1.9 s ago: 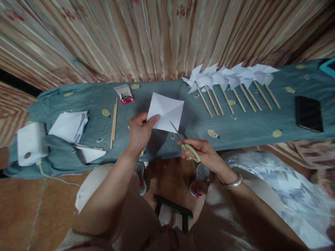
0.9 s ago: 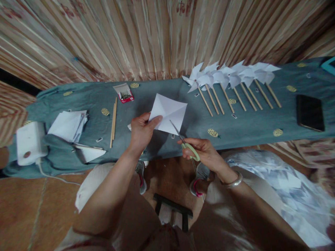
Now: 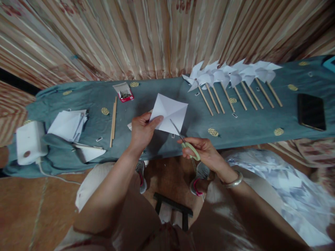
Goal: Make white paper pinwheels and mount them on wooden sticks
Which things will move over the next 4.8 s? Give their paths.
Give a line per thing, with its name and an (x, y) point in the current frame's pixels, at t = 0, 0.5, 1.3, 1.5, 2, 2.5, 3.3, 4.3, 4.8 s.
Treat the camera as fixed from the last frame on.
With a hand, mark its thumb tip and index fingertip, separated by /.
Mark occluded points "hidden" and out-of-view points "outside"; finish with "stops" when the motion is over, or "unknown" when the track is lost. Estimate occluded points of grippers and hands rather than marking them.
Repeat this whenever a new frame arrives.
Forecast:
creased white paper square: (169, 114) (169, 114) (163, 110) (165, 113) (180, 133) (178, 120) (162, 109) (151, 107) (151, 108)
green-handled scissors: (184, 142) (184, 142) (189, 145) (206, 133) (206, 124) (205, 118) (186, 116) (173, 140) (172, 141)
left hand: (163, 117)/(162, 119) (163, 118)/(161, 121) (159, 113)/(157, 114) (161, 115)/(159, 116) (176, 133)/(171, 135) (161, 112)/(164, 114) (170, 115)/(165, 115) (156, 113)/(152, 113) (157, 114)/(153, 113)
right hand: (183, 151)/(178, 144) (182, 151)/(178, 143) (190, 155)/(181, 149) (208, 138)/(197, 136) (197, 132)/(197, 122) (193, 123)/(198, 116) (174, 121)/(179, 115) (168, 153)/(167, 147) (168, 152)/(167, 147)

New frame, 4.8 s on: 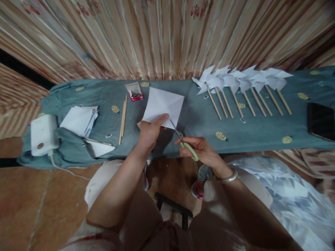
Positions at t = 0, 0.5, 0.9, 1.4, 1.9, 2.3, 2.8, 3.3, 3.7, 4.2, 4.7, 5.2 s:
creased white paper square: (163, 108) (163, 108) (163, 107) (166, 108) (167, 109) (170, 110) stops
left hand: (169, 114)/(164, 113) (169, 114)/(163, 111) (168, 114)/(163, 113) (169, 118)/(165, 117) (172, 118)/(166, 118) (174, 120)/(169, 120) stops

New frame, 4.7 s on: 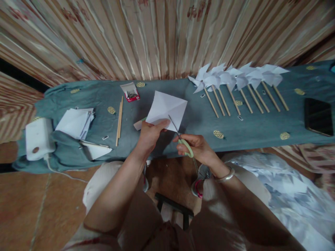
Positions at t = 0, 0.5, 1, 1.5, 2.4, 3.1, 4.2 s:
creased white paper square: (166, 111) (167, 111) (167, 111) (162, 109) (181, 124) (186, 114) (169, 106)
green-handled scissors: (181, 139) (181, 139) (181, 139) (183, 143) (209, 119) (205, 122) (188, 144)
left hand: (171, 121)/(166, 119) (171, 121)/(167, 119) (171, 121)/(167, 120) (168, 119)/(162, 117) (177, 132)/(174, 129) (182, 119)/(183, 122) (168, 107)/(165, 109)
right hand: (174, 147)/(174, 144) (174, 147)/(174, 144) (174, 147)/(174, 144) (180, 152)/(178, 149) (197, 125)/(199, 120) (193, 127)/(197, 122) (183, 150)/(180, 149)

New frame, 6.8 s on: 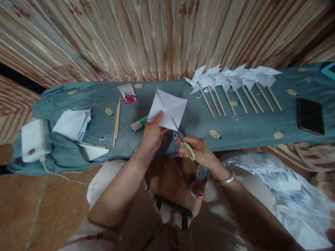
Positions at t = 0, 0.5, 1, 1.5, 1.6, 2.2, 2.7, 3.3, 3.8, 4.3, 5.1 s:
creased white paper square: (168, 109) (169, 111) (171, 112) (171, 112) (171, 112) (171, 112) (170, 113) (170, 122) (171, 139) (175, 118) (176, 108)
green-handled scissors: (182, 142) (183, 140) (183, 140) (184, 140) (184, 141) (183, 140) (182, 140) (216, 123) (193, 133) (201, 125) (197, 119)
left hand: (165, 111)/(163, 111) (167, 110)/(165, 114) (168, 112)/(167, 114) (168, 113)/(168, 114) (169, 113)/(168, 114) (169, 113)/(168, 114) (167, 113)/(166, 114) (167, 121)/(166, 122) (171, 137)/(168, 138) (183, 137)/(181, 134) (178, 114)/(173, 116)
right hand: (176, 150)/(176, 146) (177, 149)/(176, 146) (178, 148)/(176, 145) (177, 148)/(177, 144) (177, 148)/(177, 144) (177, 148)/(177, 145) (175, 149)/(176, 145) (202, 126)/(205, 122) (180, 146)/(187, 134) (184, 130)/(193, 124) (182, 122)/(190, 121)

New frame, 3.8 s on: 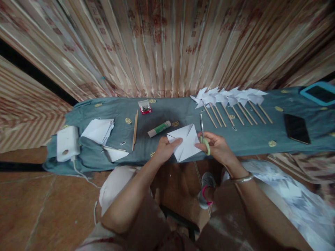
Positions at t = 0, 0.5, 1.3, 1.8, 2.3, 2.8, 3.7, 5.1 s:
creased white paper square: (185, 142) (189, 126) (188, 118) (169, 108) (168, 110) (170, 111) stops
green-handled scissors: (203, 137) (209, 131) (205, 127) (189, 134) (184, 140) stops
left hand: (186, 140)/(182, 142) (198, 139)/(194, 138) (191, 123)/(186, 124) (172, 112)/(168, 114) (170, 114)/(168, 118) (173, 115)/(170, 119) stops
right hand: (194, 147)/(197, 139) (197, 134)/(202, 131) (195, 129)/(200, 129) (183, 136)/(181, 136) (179, 143)/(177, 147) (178, 145)/(177, 147) stops

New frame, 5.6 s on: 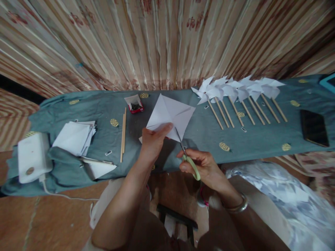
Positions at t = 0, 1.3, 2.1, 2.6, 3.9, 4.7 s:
creased white paper square: (171, 118) (171, 119) (173, 120) (175, 121) stops
left hand: (174, 124)/(170, 128) (175, 127)/(170, 130) (177, 128)/(173, 127) stops

